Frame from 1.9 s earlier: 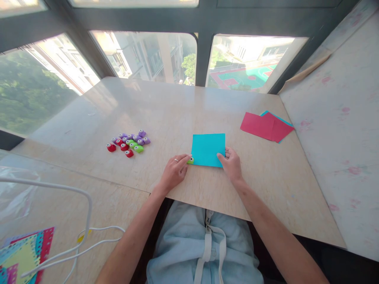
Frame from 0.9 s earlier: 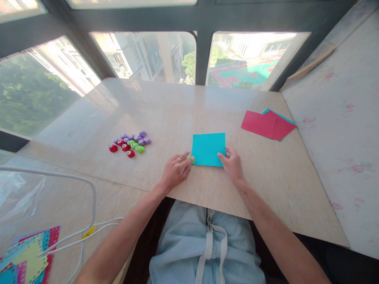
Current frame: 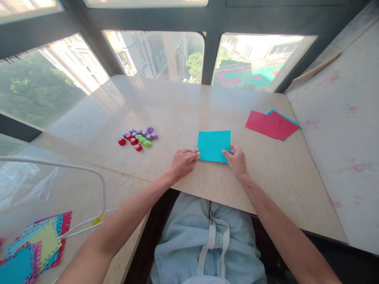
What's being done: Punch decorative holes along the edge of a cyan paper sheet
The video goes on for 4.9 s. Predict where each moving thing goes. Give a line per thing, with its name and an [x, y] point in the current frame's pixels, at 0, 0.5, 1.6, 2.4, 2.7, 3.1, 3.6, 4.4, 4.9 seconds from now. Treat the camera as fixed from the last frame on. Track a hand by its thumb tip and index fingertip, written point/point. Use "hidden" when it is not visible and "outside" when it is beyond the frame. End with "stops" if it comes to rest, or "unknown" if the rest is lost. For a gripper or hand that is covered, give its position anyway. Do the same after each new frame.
left hand: [198, 158]/[200, 157] [198, 156]/[198, 158] [196, 147]/[189, 153] [201, 151]/[197, 155] [200, 151]/[197, 155] [200, 151]/[197, 155] [201, 152]/[198, 156] [202, 151]/[195, 154] [204, 152]/[194, 159]
right hand: [223, 150]/[224, 146] [223, 150]/[224, 145] [228, 150]/[229, 145] [227, 150]/[228, 145] [227, 150]/[228, 145] [226, 149]/[227, 145] [224, 148]/[225, 144] [222, 144]/[223, 139] [221, 142]/[222, 138]

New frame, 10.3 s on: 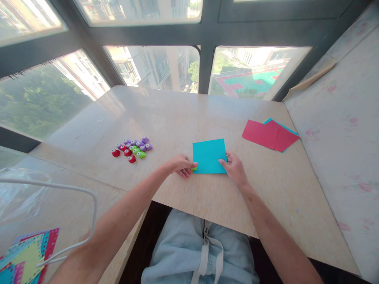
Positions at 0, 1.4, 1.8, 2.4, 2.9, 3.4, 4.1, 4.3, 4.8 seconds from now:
cyan paper sheet: [210, 156] [210, 157] [210, 157] [210, 157] [210, 157] [210, 158] [215, 163] [216, 163] [219, 162]
left hand: [198, 165]/[192, 170] [198, 166]/[193, 171] [198, 167]/[194, 170] [198, 168]/[195, 170] [198, 166]/[193, 169] [199, 165]/[192, 170] [200, 165]/[191, 169] [199, 164]/[190, 168] [195, 163]/[190, 161]
right hand: [219, 159]/[221, 153] [219, 160]/[220, 154] [219, 160]/[220, 154] [218, 160]/[220, 155] [219, 160]/[220, 154] [219, 161]/[221, 155] [224, 165]/[226, 158] [227, 166]/[228, 160] [230, 166]/[231, 159]

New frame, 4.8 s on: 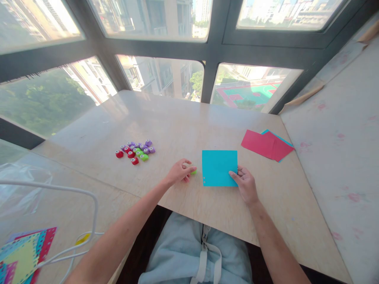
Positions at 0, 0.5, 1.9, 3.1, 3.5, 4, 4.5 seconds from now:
green craft punch: [193, 172] [189, 163] [189, 165] [167, 141] [166, 142] [168, 142] [184, 139]
left hand: [197, 167]/[191, 166] [190, 161]/[188, 167] [190, 160]/[188, 167] [169, 142]/[168, 142] [164, 149]/[164, 142] [167, 147]/[167, 143] [183, 141]/[183, 139]

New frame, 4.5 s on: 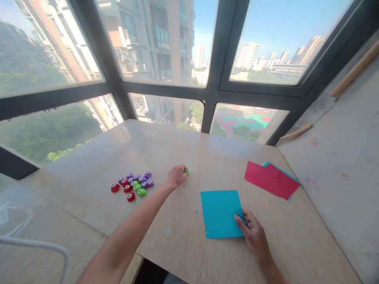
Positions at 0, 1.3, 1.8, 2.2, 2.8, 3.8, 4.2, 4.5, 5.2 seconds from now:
green craft punch: [186, 170] [290, 227] [343, 281] stops
green craft punch: [142, 192] [142, 192] [142, 192] [142, 192] [142, 192] [149, 197] [168, 204] [173, 207] [179, 214]
left hand: [186, 173]/[185, 171] [288, 233]/[287, 226] [338, 282]/[334, 275] outside/[338, 281] [196, 229]/[201, 224] [148, 198]/[147, 196] [168, 206]/[167, 204] [174, 209]/[172, 209] [180, 204]/[176, 200]
right hand: [236, 216]/[236, 212] [236, 212]/[234, 204] [236, 216]/[232, 206] [237, 216]/[234, 204] [237, 217]/[237, 206] [235, 218]/[238, 208] [235, 217]/[238, 208] [236, 217]/[238, 207] [234, 213]/[235, 204]

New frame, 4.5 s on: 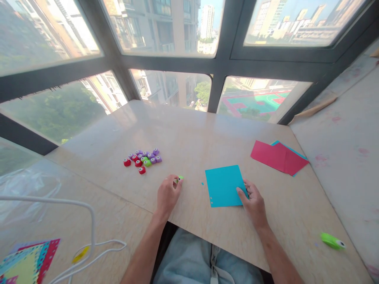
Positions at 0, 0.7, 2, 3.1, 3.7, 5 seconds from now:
cyan paper sheet: [226, 186] [223, 184] [151, 185] [209, 189] [218, 182] [214, 202]
green craft punch: [179, 179] [185, 184] [185, 184] [235, 201] [240, 202] [246, 199]
left hand: [181, 181]/[178, 180] [186, 175]/[183, 173] [139, 189]/[136, 192] [208, 202]/[199, 195] [203, 186]/[200, 185] [220, 218]/[209, 214]
right hand: [238, 188]/[241, 181] [237, 184]/[239, 177] [189, 187]/[185, 185] [233, 205]/[232, 197] [238, 207]/[237, 199] [245, 204]/[244, 194]

